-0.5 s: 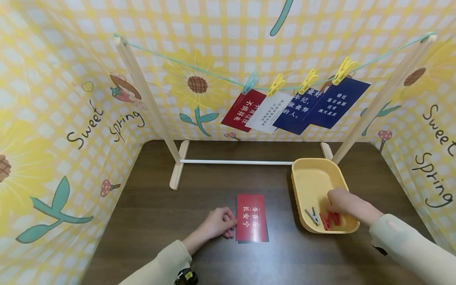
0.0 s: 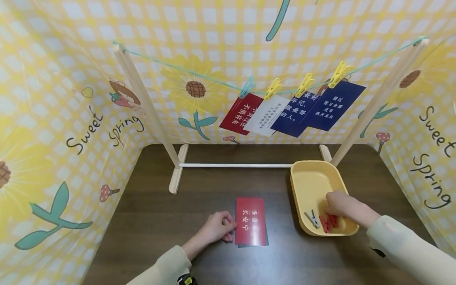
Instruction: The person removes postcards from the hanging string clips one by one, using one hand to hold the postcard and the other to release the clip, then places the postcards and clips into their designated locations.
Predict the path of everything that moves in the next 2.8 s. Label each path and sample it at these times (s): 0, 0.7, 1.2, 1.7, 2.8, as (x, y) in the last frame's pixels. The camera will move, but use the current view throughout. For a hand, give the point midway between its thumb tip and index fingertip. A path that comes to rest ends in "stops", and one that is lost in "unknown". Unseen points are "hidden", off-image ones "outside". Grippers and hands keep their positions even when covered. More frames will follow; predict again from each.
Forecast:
left hand: (229, 225) (228, 221) (223, 189) (224, 160) (220, 118)

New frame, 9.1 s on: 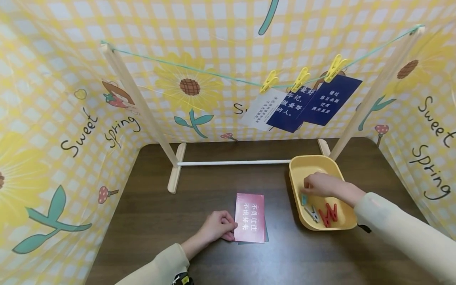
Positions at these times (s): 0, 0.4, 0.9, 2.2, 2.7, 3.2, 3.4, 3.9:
left hand: (229, 224) (229, 224) (228, 223) (230, 193) (232, 155) (235, 126) (237, 118) unknown
right hand: (294, 191) (293, 192) (295, 190) (299, 176) (298, 140) (281, 105) (272, 90) unknown

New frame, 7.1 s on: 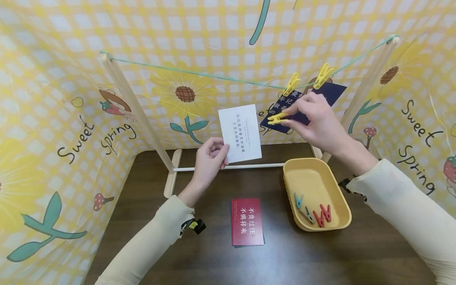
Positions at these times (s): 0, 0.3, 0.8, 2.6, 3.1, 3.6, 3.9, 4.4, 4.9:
white postcard: (240, 134) (241, 146) (245, 175) (247, 220) stops
yellow clothespin: (278, 119) (287, 134) (300, 146) hidden (311, 200) stops
left hand: (221, 145) (222, 156) (226, 184) (226, 225) (225, 225) (224, 220) (229, 204) (244, 160) (252, 128)
right hand: (276, 121) (283, 136) (295, 148) unknown

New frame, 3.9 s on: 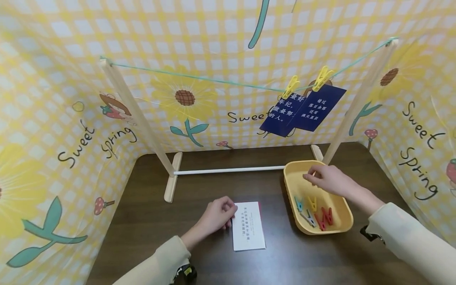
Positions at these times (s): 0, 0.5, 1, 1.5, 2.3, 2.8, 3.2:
yellow clothespin: (291, 87) (291, 87) (291, 87) (289, 87) (291, 89) (292, 84) (293, 78)
left hand: (229, 207) (244, 163) (252, 131) (258, 124) (260, 129) stops
right hand: (296, 177) (299, 134) (292, 84) (283, 78) (285, 82) (287, 77) (289, 71)

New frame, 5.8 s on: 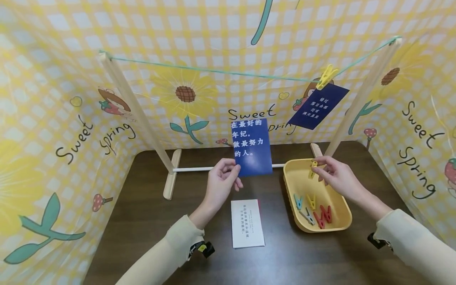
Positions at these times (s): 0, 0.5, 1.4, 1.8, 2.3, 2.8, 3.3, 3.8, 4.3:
navy postcard with large text: (252, 147) (249, 173) (246, 211) (247, 219) stops
yellow clothespin: (313, 169) (314, 179) (319, 192) (319, 195) (320, 197) stops
left hand: (232, 165) (230, 187) (228, 220) (228, 227) (227, 231) stops
right hand: (304, 165) (304, 175) (306, 185) (308, 188) (309, 189) (309, 191) (308, 192) (308, 190) (311, 181)

